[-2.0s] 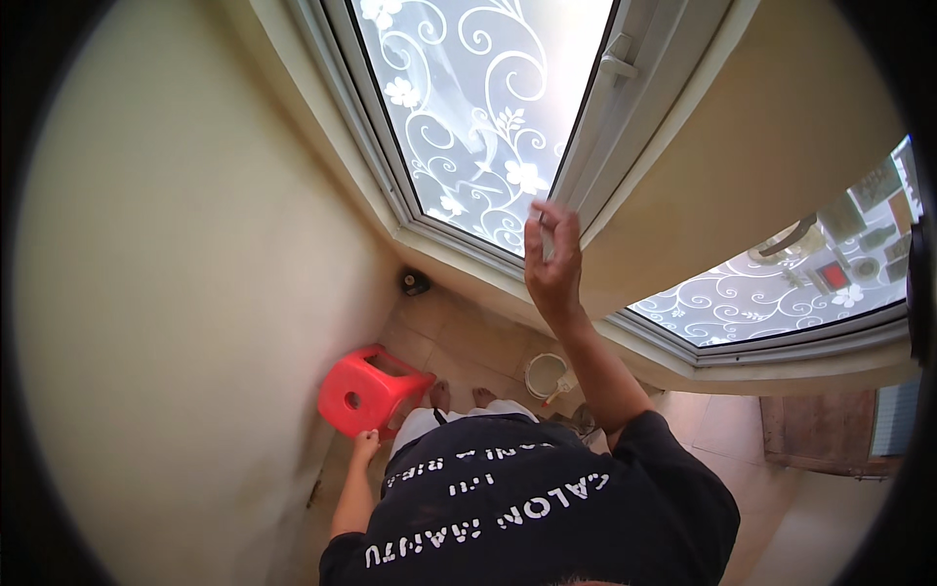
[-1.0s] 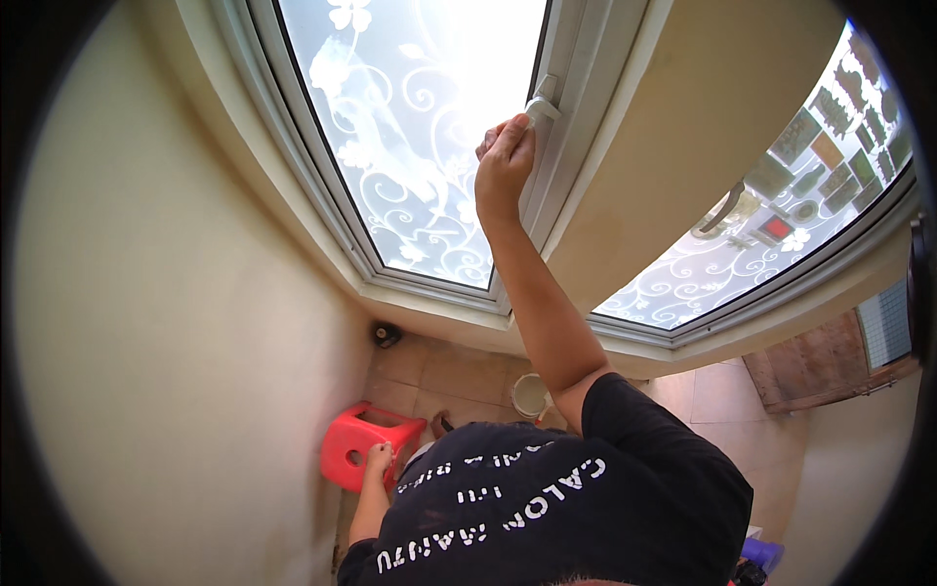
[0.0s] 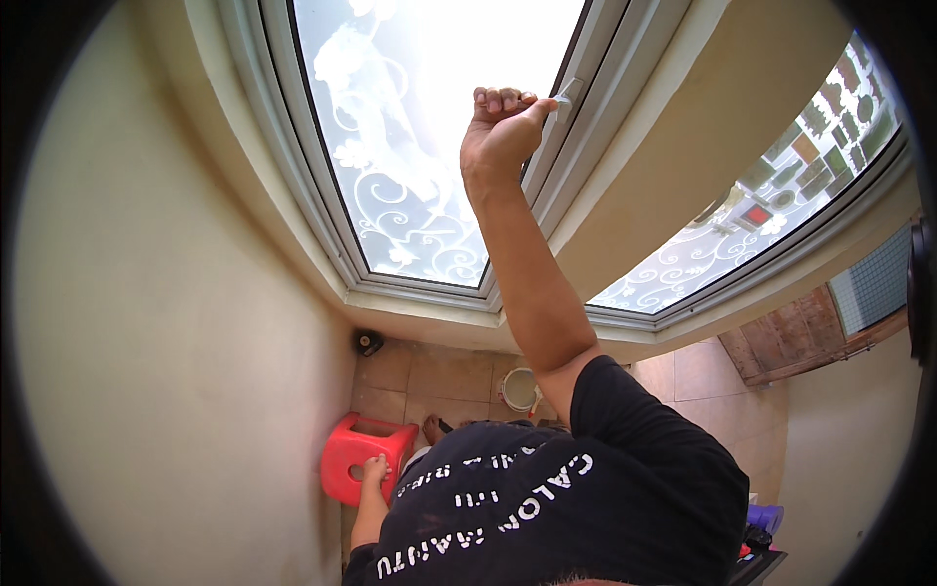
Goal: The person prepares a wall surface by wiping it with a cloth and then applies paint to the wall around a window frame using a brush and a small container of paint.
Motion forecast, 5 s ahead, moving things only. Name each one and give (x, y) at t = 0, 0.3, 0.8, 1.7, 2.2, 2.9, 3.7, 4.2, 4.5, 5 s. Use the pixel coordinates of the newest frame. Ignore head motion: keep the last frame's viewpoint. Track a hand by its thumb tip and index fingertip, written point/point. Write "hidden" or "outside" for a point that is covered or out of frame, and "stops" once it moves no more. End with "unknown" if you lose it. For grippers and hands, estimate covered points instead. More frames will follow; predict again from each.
frosted floral window sash: (425, 117) (425, 120) (428, 167) (421, 188) (420, 181) (441, 81) stops
frosted window sash with stickers: (754, 217) (754, 217) (754, 217) (754, 217) (754, 217) (754, 217) (756, 234) (759, 238) (747, 251) (726, 267)
left hand: (382, 451)/(387, 460) (378, 433)/(382, 442) (404, 388)/(405, 395) (407, 393)/(406, 399) (400, 412)/(400, 421) (386, 441)/(384, 450) (412, 405)/(407, 417) (403, 419)/(395, 430) (407, 416)/(400, 428) (417, 416)/(410, 425)
right hand: (557, 106)/(524, 108) (555, 102)/(525, 102) (555, 90)/(525, 91) (555, 85)/(535, 93) (547, 84)/(536, 87) (524, 178)/(512, 186) (715, 183)/(695, 191) (712, 179)/(709, 190) (710, 178)/(717, 182) (713, 165)/(711, 164)

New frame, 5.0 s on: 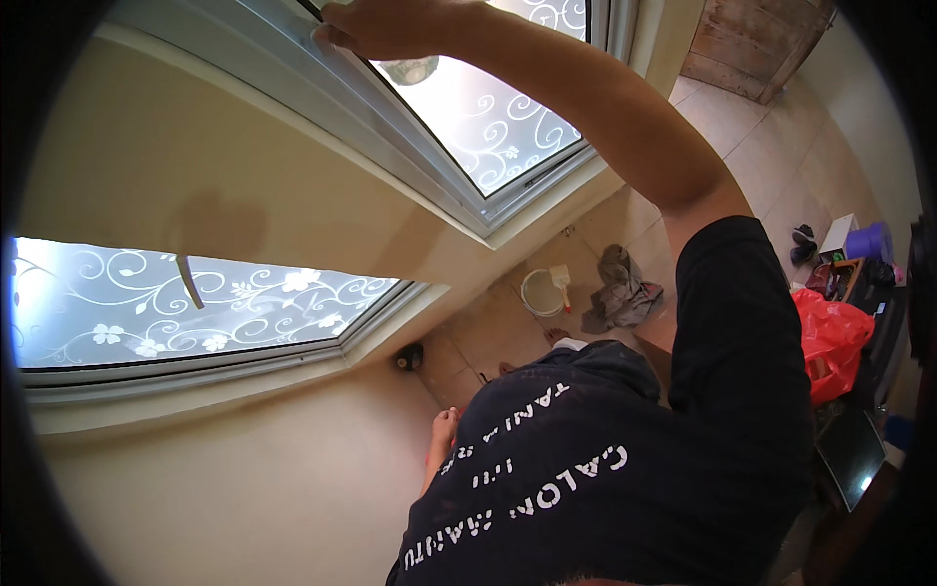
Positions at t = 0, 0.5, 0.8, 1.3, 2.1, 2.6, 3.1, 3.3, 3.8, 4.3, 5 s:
frosted floral window sash: (176, 300) (176, 300) (176, 300) (176, 300) (176, 300) (176, 300) (176, 300) (176, 300) (188, 312) (203, 306) (223, 301)
frosted window sash with stickers: (498, 81) (486, 92) (486, 87) (483, 43) (475, 44) (491, 45) (412, 56) (268, 243) stops
left hand: (454, 407)/(458, 415) (451, 404)/(455, 413) (451, 397)/(456, 407) (449, 398)/(451, 407) (459, 388)/(456, 396) (470, 391)/(469, 399) (465, 404)/(468, 412) (435, 391)/(440, 395) (211, 299)/(192, 302) (198, 233)/(187, 242) (197, 232)/(198, 247)
right hand: (329, 33)/(351, 17) (313, 24)/(329, 11) (328, 22)/(332, 12) (311, 32)/(313, 29) (325, 41)/(319, 34) (336, 20)/(342, 12) outside (432, 85)/(436, 79) (439, 286)/(443, 280) (432, 319)/(440, 314) (413, 334)/(419, 329)

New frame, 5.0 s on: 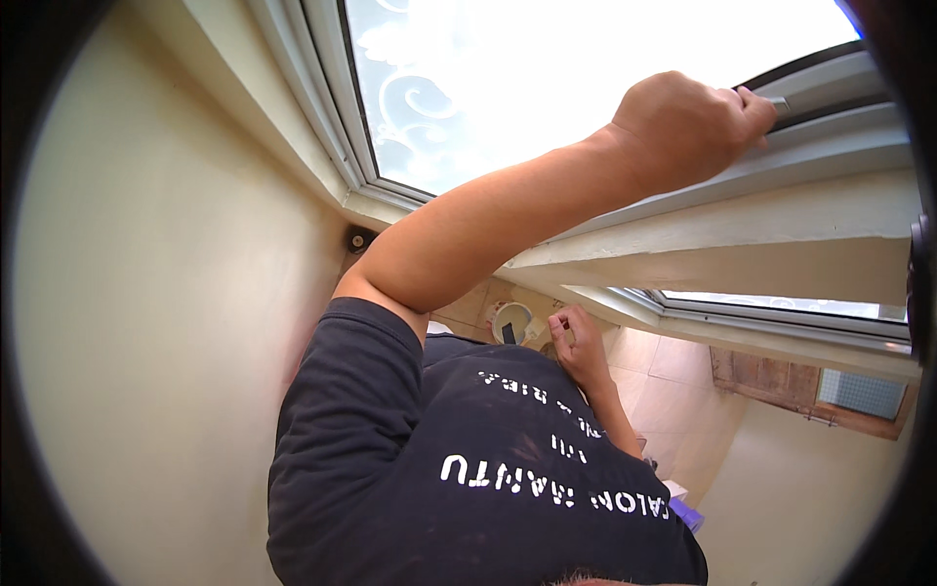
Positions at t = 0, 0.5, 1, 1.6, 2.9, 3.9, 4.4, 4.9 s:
frosted floral window sash: (542, 73) (540, 60) (537, 135) (519, 148) (517, 151) (491, 56) (529, 40) (506, 82)
left hand: (755, 140)/(727, 121) (747, 124)/(744, 102) (751, 121)/(746, 87) (755, 133)/(749, 82) (749, 107)/(744, 69) (703, 77)/(694, 51) (507, 122)/(495, 91) (743, 98)/(726, 68)
right hand: (553, 322)/(556, 322) (549, 322)/(553, 321) (584, 231)/(575, 224) (615, 160)/(594, 166) (606, 148)/(597, 156) (551, 196)/(534, 192) (530, 302)/(520, 304) (519, 315)/(509, 318)

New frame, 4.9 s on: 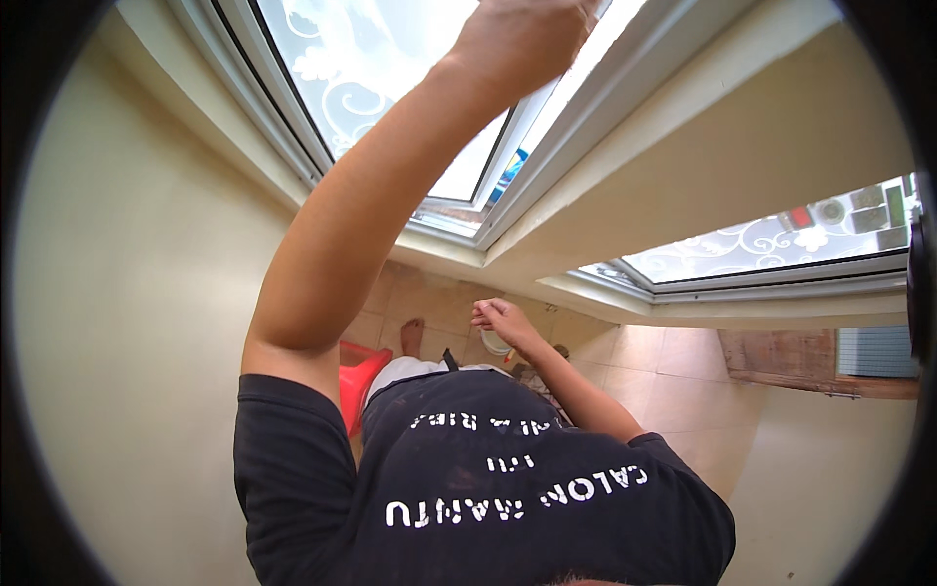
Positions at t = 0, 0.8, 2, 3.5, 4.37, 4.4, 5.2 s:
frosted floral window sash: (403, 73) (449, 163) (411, 100) stops
left hand: (588, 10)/outside (513, 47)/(494, 12) (390, 397)/(386, 393) (417, 429)/(412, 430) (335, 413)/(329, 415) (335, 411)/(329, 414) (323, 402)/(314, 407)
right hand: (481, 302)/(474, 309) (506, 328)/(499, 334) (485, 339)/(483, 347) (493, 403)/(495, 400) (527, 191)/(514, 171) (533, 176)/(520, 154) (565, 161)/(560, 134)

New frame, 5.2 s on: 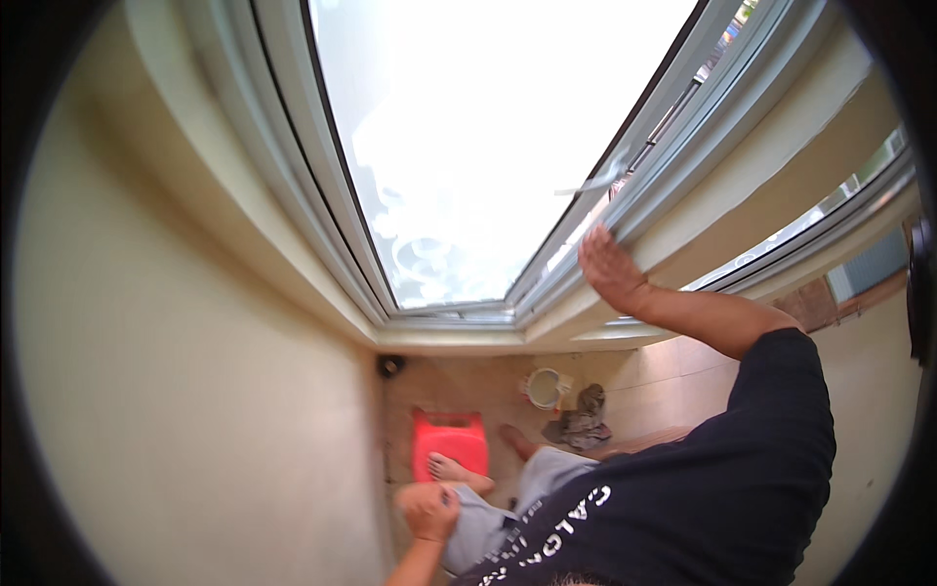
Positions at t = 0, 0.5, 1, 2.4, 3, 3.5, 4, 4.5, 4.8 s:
left hand: (449, 488)/(441, 495) (450, 514)/(445, 509) (384, 520)/(384, 528) (327, 351)/(348, 365) (372, 399)/(381, 409) (377, 380)/(383, 391) (383, 404)/(386, 415) (389, 409)/(388, 418) (388, 357)/(388, 366)
right hand: (594, 262)/(587, 243) (566, 272)/(564, 252) (603, 230)/(526, 245) unknown

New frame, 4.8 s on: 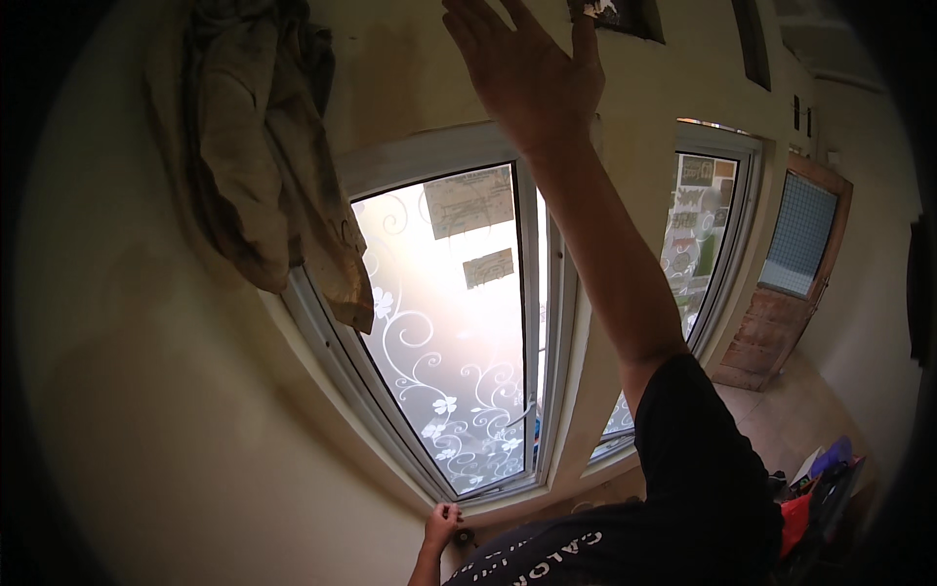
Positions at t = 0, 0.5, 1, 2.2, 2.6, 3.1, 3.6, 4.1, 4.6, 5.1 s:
dirty beige cloth: (263, 154) (263, 154) (263, 154) (224, 61) (257, 26) (247, 46) (249, 35) outside (223, 13) (212, 37)
left hand: (456, 505)/(456, 510) (394, 408)/(442, 384) (244, 295)/(232, 295) (220, 69)/(189, 9) (245, 29)/(229, 17) (223, 57)/(219, 45) (225, 42)/(222, 13) (237, 35)/(225, 15) (217, 39)/(204, 15) (249, 12)/outside
right hand: (587, 13)/outside (411, 399)/(374, 353) (299, 269)/(365, 181) outside outside (261, 16)/outside (256, 34)/outside (244, 16)/outside (249, 26)/(254, 7) outside

